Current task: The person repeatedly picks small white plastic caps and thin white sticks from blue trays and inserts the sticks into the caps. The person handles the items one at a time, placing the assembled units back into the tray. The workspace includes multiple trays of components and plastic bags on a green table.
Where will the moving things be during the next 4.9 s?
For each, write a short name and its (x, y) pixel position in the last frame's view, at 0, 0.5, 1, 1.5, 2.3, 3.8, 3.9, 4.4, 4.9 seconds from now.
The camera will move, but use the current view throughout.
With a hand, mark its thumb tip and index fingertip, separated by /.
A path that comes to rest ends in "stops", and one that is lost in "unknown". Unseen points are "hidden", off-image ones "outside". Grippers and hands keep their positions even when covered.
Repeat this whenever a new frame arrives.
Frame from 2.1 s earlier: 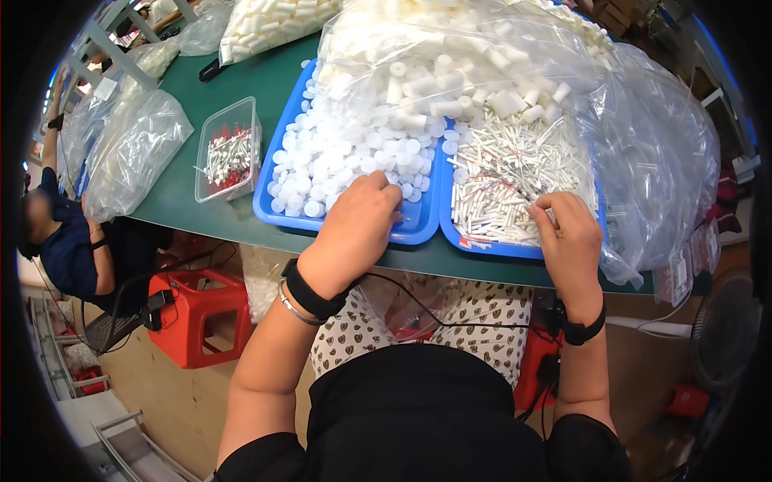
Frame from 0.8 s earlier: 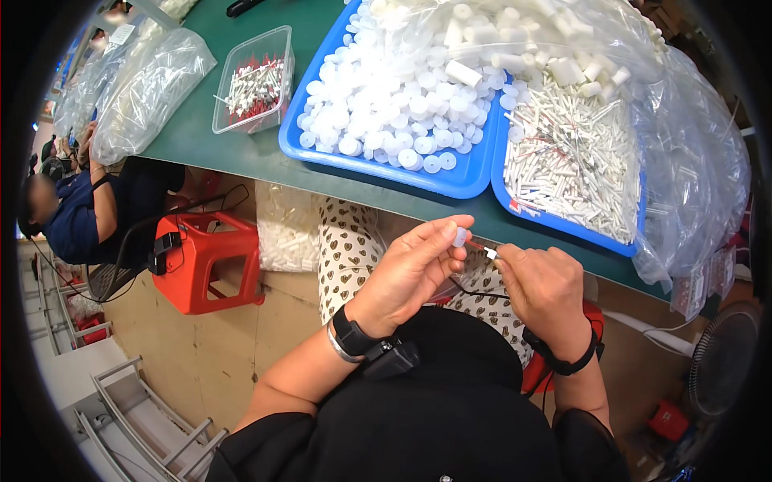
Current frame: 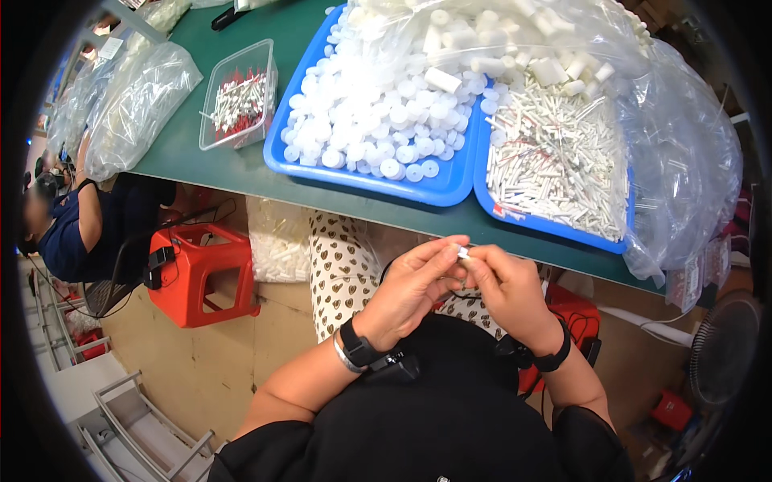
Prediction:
translucent white round cap: (456, 248) (446, 242) (434, 227) (444, 212) (461, 226) (452, 231) (457, 236) (462, 254) (423, 234)
thin white stick with red wire: (464, 254) (468, 259) (469, 243) (478, 225) (473, 232) hidden hidden hidden hidden
white foam cylinder: hidden hidden hidden hidden hidden (468, 243) (471, 251) (484, 274) (456, 241)
left hand: (449, 248)/(465, 243) (433, 235)/(452, 227) (429, 227)/(446, 214) (438, 212)/(452, 197) (454, 228)/(467, 205) (448, 237)/(462, 218) (451, 243)/(465, 220) (471, 245)/(479, 252) (439, 222)/(452, 227)
right hand: (470, 262)/(467, 262) (553, 201)/(541, 188) (542, 202)/(541, 191) (516, 234)/(519, 221) (485, 241)/(479, 243) (485, 251)/(488, 240) (486, 258)/(488, 242) (590, 122)/(581, 102) (514, 252)/(515, 226)

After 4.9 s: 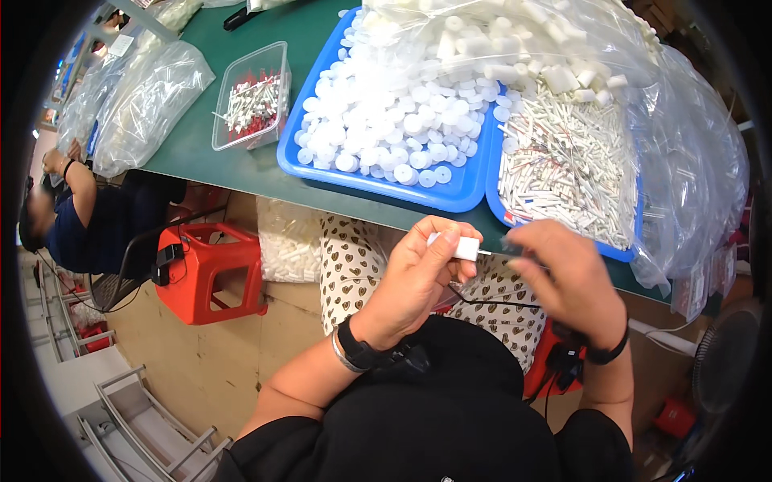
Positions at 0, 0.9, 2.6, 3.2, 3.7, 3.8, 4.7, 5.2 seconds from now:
translucent white round cap: (433, 240) (473, 271) (444, 284) (438, 280) hidden hidden hidden hidden
white foam cylinder: (466, 248) (480, 265) (459, 290) (451, 283) hidden hidden hidden hidden
clear plastic tube: (513, 247) hidden (465, 292) (458, 286) hidden hidden hidden hidden
translucent white round cap: hidden hidden hidden hidden hidden hidden (485, 201) (464, 240)
thin white stick with red wire: hidden hidden hidden hidden hidden hidden (543, 228) (501, 256)
left hand: (449, 229)/(462, 234) (491, 265)/(513, 236) (444, 264)/(476, 249) (435, 259)/(466, 251) (438, 265)/(452, 265) (446, 260)/(455, 250) (482, 202)/(478, 201) (447, 228)/(472, 223)
right hand: (522, 260)/(524, 235) (484, 278)/(484, 261) (451, 293)/(455, 279) (445, 292)/(450, 271) (471, 284)/(472, 267) (519, 257)/(524, 256) (548, 242)/(555, 235) (517, 264)/(523, 261)

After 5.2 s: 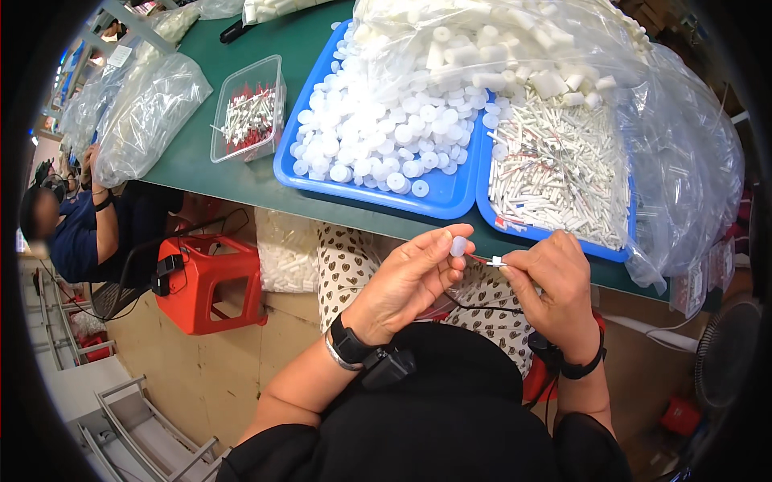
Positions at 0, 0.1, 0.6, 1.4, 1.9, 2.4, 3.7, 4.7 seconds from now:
translucent white round cap: (458, 246) (461, 249) (474, 258) (464, 249) (439, 229) (465, 243) (445, 234) (467, 257)
thin white stick with red wire: (495, 260) (496, 260) (486, 261) (487, 264) (470, 244) (480, 248) (463, 251) (478, 282)
white foam cylinder: hidden hidden hidden hidden hidden hidden (554, 82) (491, 266)
left hand: (441, 234)/(466, 228) (447, 238)/(468, 232) (462, 252)/(480, 246) (451, 245)/(468, 237) (426, 227)/(441, 215) (456, 246)/(467, 223) (430, 226)/(449, 220) (457, 256)/(474, 248)
right hand: (510, 268)/(516, 264) (511, 267)/(516, 263) (500, 271)/(503, 265) (517, 209)/(522, 208) (505, 259)/(508, 254) (497, 237)/(483, 260) (564, 112)/(556, 104) (493, 276)/(491, 264)

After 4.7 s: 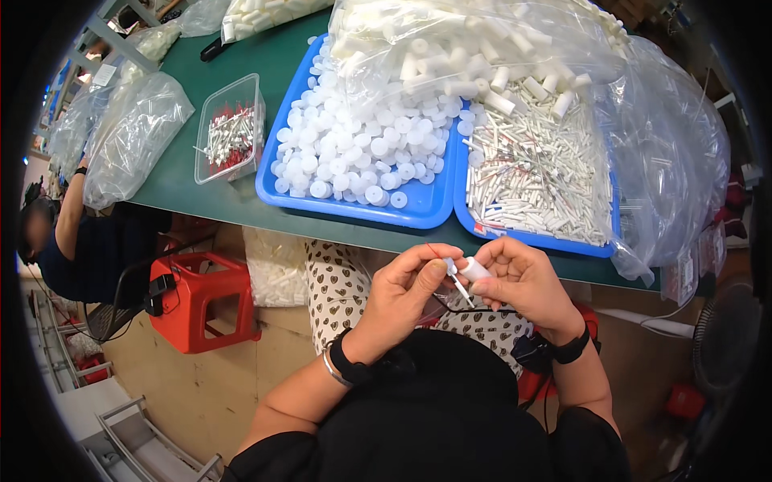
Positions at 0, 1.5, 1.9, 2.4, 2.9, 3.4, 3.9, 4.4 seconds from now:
translucent white round cap: (449, 264) (438, 275) (428, 275) (428, 265) (423, 273) (435, 278) stops
white foam cylinder: (474, 271) (458, 292) (448, 291) (458, 273) (445, 272) (452, 283) (442, 287) (441, 287)
clear plastic tube: hidden hidden hidden (488, 279) (471, 273) (459, 285) (447, 289) (446, 291)
left hand: (439, 264)/(456, 255) (446, 278)/(452, 274) (439, 268)/(455, 276) (444, 255)/(453, 259) (448, 272)/(449, 262) (439, 263)/(467, 242) (433, 266)/(461, 246) (426, 261)/(462, 253)
right hand: (476, 281)/(473, 269) (612, 179)/(612, 177) (626, 186)/(622, 178) (498, 297)/(492, 268) (469, 292)/(469, 268) (445, 298)/(450, 269) (437, 296)/(442, 273) (440, 294)/(445, 275)

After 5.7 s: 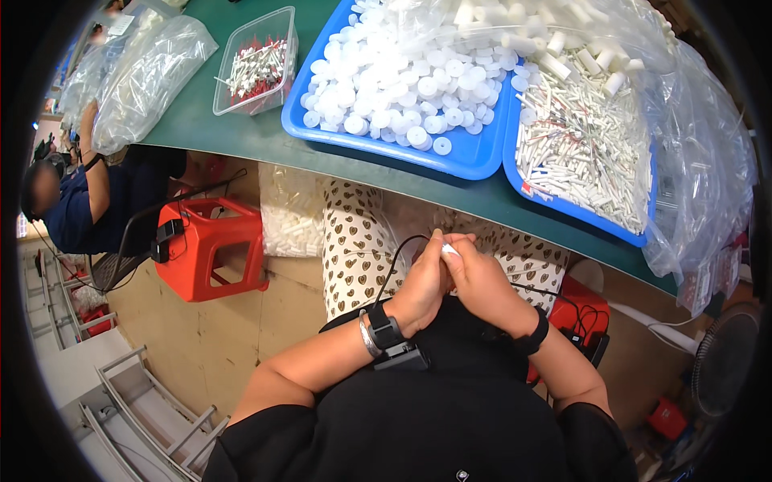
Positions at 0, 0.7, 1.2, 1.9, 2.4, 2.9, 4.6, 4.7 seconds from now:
translucent white round cap: hidden hidden hidden hidden (506, 161) (499, 187) (474, 178) (471, 175)
thin white stick with red wire: hidden hidden hidden (608, 132) (548, 195) (535, 206) (503, 196) (500, 193)
left hand: (439, 231)/(470, 239) (440, 239)/(451, 246) (474, 135)/(483, 115) (470, 131)/(476, 123) (499, 147)/(512, 149) (492, 176)/(501, 174) (466, 173)/(483, 166) (461, 168)/(479, 161)
right hand: (447, 255)/(445, 251) (464, 256)/(471, 238) (567, 146)/(557, 133) (606, 143)/(612, 123) (559, 208)/(565, 202) (548, 223)/(556, 213) (546, 188)/(549, 184) (544, 196)/(546, 190)

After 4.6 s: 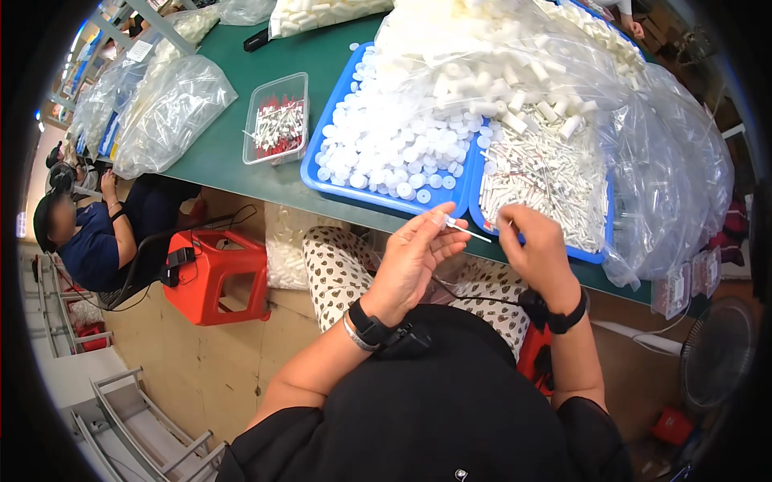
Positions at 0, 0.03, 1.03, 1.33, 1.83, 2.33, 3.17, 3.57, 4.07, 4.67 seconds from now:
translucent white round cap: (446, 219) (444, 217) (462, 228) (461, 236) (455, 217) (468, 232) (467, 244) (466, 250) (443, 233) (444, 240)
thin white stick with red wire: (469, 231) (467, 229) (478, 239) (479, 253) (475, 238) (486, 253) hidden hidden hidden hidden
white foam cylinder: (515, 122) (515, 122) (515, 122) (527, 121) (497, 195) (484, 238) (481, 259) (482, 264) (468, 240) (467, 240)
left hand: (439, 216)/(454, 209) (436, 212)/(451, 205) (454, 225)/(467, 213) (451, 226)/(469, 224) (442, 212)/(466, 206) (457, 224)/(477, 225) (476, 251)/(481, 232) (483, 245)/(490, 249) (458, 226)/(465, 230) (464, 236)/(469, 229)
right hand: (504, 223)/(506, 220) (502, 229)/(503, 224) (490, 220)/(486, 230) (523, 124)/(527, 121) (502, 207)/(502, 192) (488, 254)/(488, 242) (526, 235)/(521, 233) (584, 173)/(581, 162) (504, 264)/(505, 239) (484, 258)/(489, 236)

